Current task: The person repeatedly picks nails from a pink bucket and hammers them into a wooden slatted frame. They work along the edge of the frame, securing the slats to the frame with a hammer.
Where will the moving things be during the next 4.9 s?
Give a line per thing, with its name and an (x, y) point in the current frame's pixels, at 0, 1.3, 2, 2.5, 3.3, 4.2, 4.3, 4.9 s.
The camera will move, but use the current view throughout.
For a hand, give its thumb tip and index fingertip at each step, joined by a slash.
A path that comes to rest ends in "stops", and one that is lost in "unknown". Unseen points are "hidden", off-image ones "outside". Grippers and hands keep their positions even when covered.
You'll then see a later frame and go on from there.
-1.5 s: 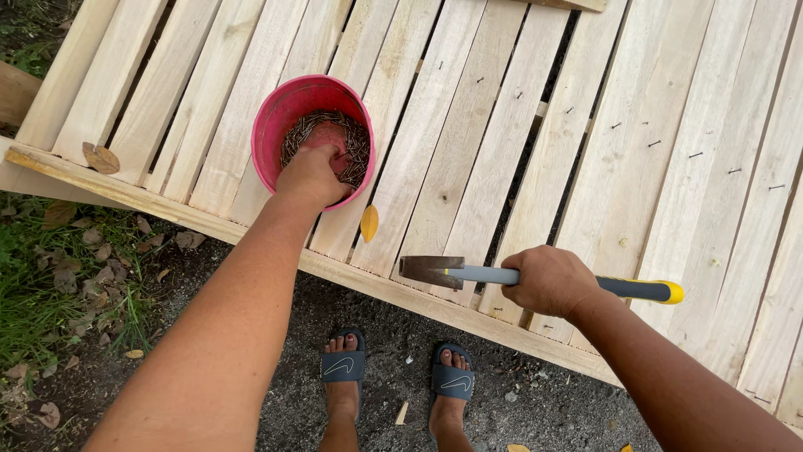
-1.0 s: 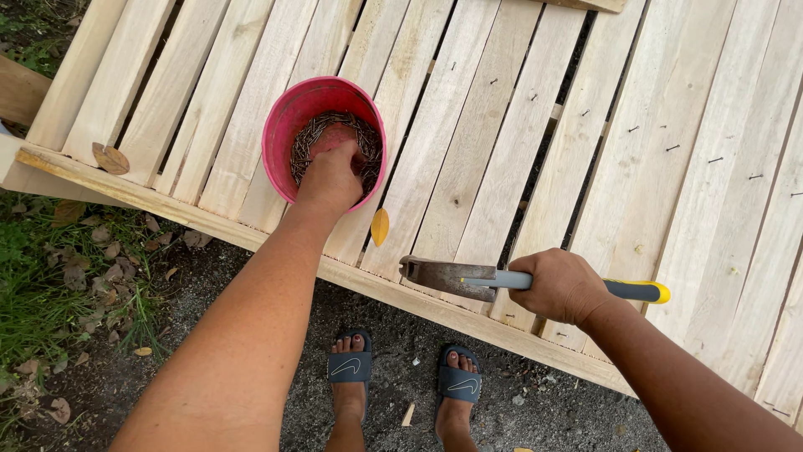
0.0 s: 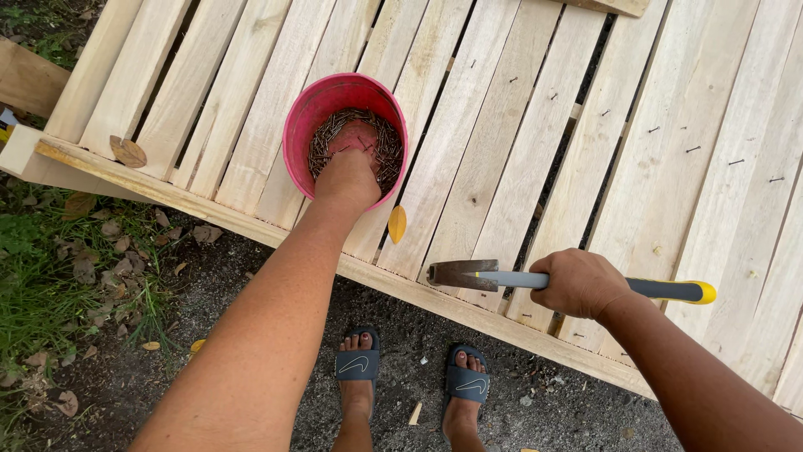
claw hammer with grey and yellow handle: (527, 280) (487, 230) (494, 235) (513, 253) (512, 257) (511, 271) (507, 274) (506, 275)
small metal nail: hidden (353, 156) (401, 230) (397, 245) (403, 258) stops
left hand: (366, 180)/(370, 171) (351, 152)/(351, 153) (404, 233)/(404, 235) (396, 247)/(400, 244) (397, 259)/(403, 255) (399, 266)/(402, 257) (399, 268)/(400, 256) (393, 266)/(396, 258)
right hand: (536, 293)/(532, 289) (481, 250)/(497, 247) (485, 256)/(503, 257) (507, 271)/(520, 268) (505, 274)/(517, 271) (496, 291)/(507, 285) stops

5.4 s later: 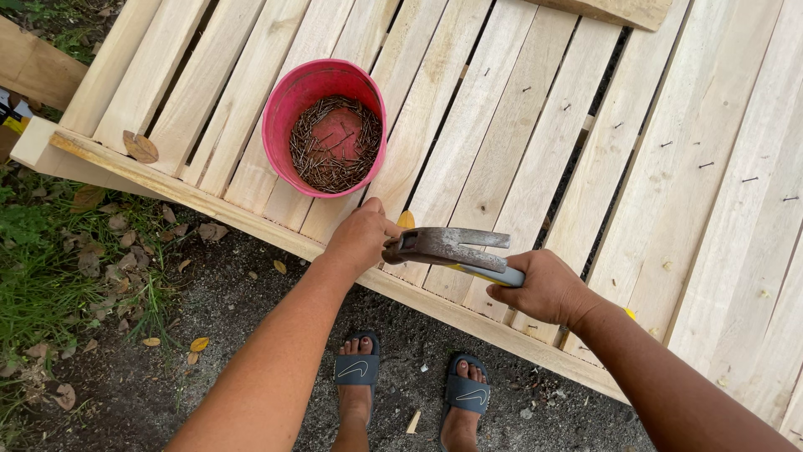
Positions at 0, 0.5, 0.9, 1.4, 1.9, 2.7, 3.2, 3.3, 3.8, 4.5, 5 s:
claw hammer with grey and yellow handle: (508, 274) (501, 268) (505, 271) (503, 274) (505, 266) (493, 228) (459, 204) (448, 199) (441, 199) (439, 198) (433, 194)
pink bucket of nails: (324, 128) (324, 128) (324, 128) (324, 128) (324, 128) (324, 128) (321, 118) (312, 111) (304, 106) (296, 100) (296, 100)
left hand: (385, 257)/(405, 239) (380, 237)/(407, 233) (374, 239)/(407, 233) (375, 239)/(407, 235) (379, 239)/(405, 235) (354, 161)/(366, 155) (358, 158)/(367, 121) (353, 142)/(362, 118) (342, 141)/(353, 136) (324, 118)/(326, 116) (321, 132)/(331, 118)
right hand: (489, 293)/(495, 285) (497, 288)/(505, 282) (502, 296)/(506, 289) (504, 295)/(507, 288) (509, 285)/(511, 275) (493, 247)/(495, 239) (457, 222)/(462, 218) (446, 216)/(451, 213) (438, 211)/(442, 212) (436, 209)/(442, 213) (432, 208)/(439, 210)

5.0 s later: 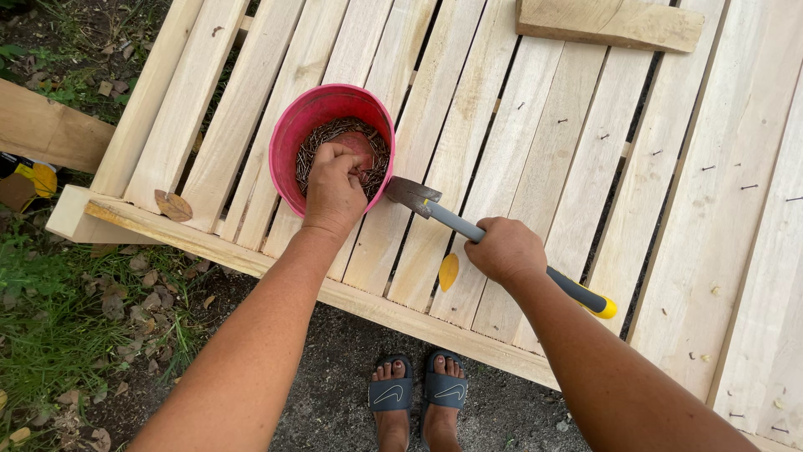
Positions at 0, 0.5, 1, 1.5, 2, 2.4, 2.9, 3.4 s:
claw hammer with grey and yellow handle: (470, 230) (476, 233) (522, 284) (520, 285) (516, 293) (511, 300) (511, 288) (505, 297)
small metal nail: (358, 168) (380, 183) (412, 285) (413, 287) (408, 285) (406, 288) hidden hidden
left hand: (353, 176)/(362, 161) (379, 185)/(377, 180) (406, 286)/(411, 284) (406, 291)/(410, 289) (406, 297)/(403, 284) (410, 299)/(403, 287) (386, 272)/(408, 258) (375, 270)/(408, 264)
right hand: (471, 245)/(477, 245) (476, 255)/(481, 248) (519, 302)/(523, 294) (517, 306)/(523, 296) (506, 317)/(513, 304) (507, 321)/(513, 313) (503, 313)/(508, 303) (505, 311)/(506, 310)

